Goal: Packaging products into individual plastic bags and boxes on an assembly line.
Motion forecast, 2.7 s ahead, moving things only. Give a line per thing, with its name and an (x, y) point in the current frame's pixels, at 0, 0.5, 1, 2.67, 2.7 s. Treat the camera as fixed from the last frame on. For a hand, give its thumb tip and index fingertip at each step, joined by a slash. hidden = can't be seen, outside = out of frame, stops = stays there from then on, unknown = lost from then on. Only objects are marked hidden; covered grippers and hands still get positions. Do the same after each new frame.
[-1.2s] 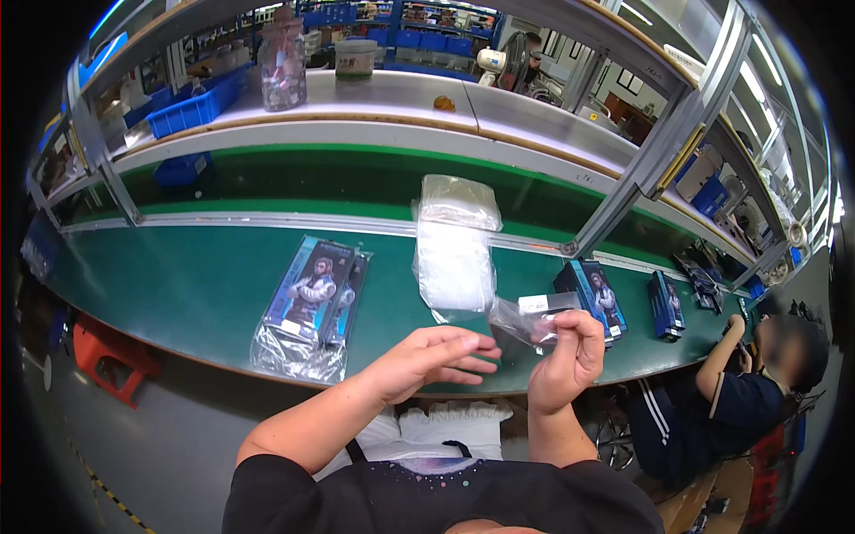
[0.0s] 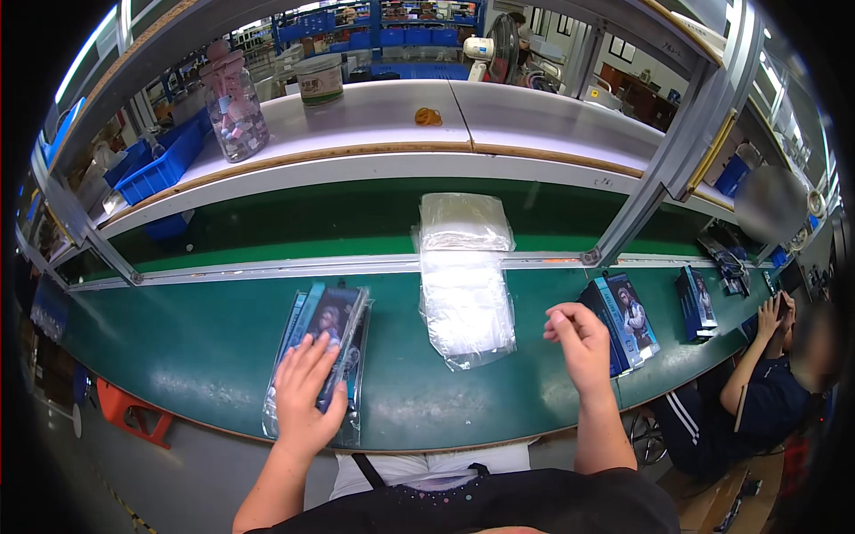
blue printed product box: (628, 318) (628, 318) (624, 324) (487, 402) (483, 404)
clear plastic bag: (466, 307) (466, 307) (466, 307) (474, 345) (473, 349)
left hand: (333, 386)/(332, 350) (420, 383)/(427, 360) (455, 353)/(462, 340) (464, 360)/(458, 343) (467, 362)/(465, 346)
right hand: (554, 316)/(549, 317) (615, 319)/(657, 284) (640, 324)/(613, 308) (509, 391)/(516, 391) (504, 396)/(510, 396)

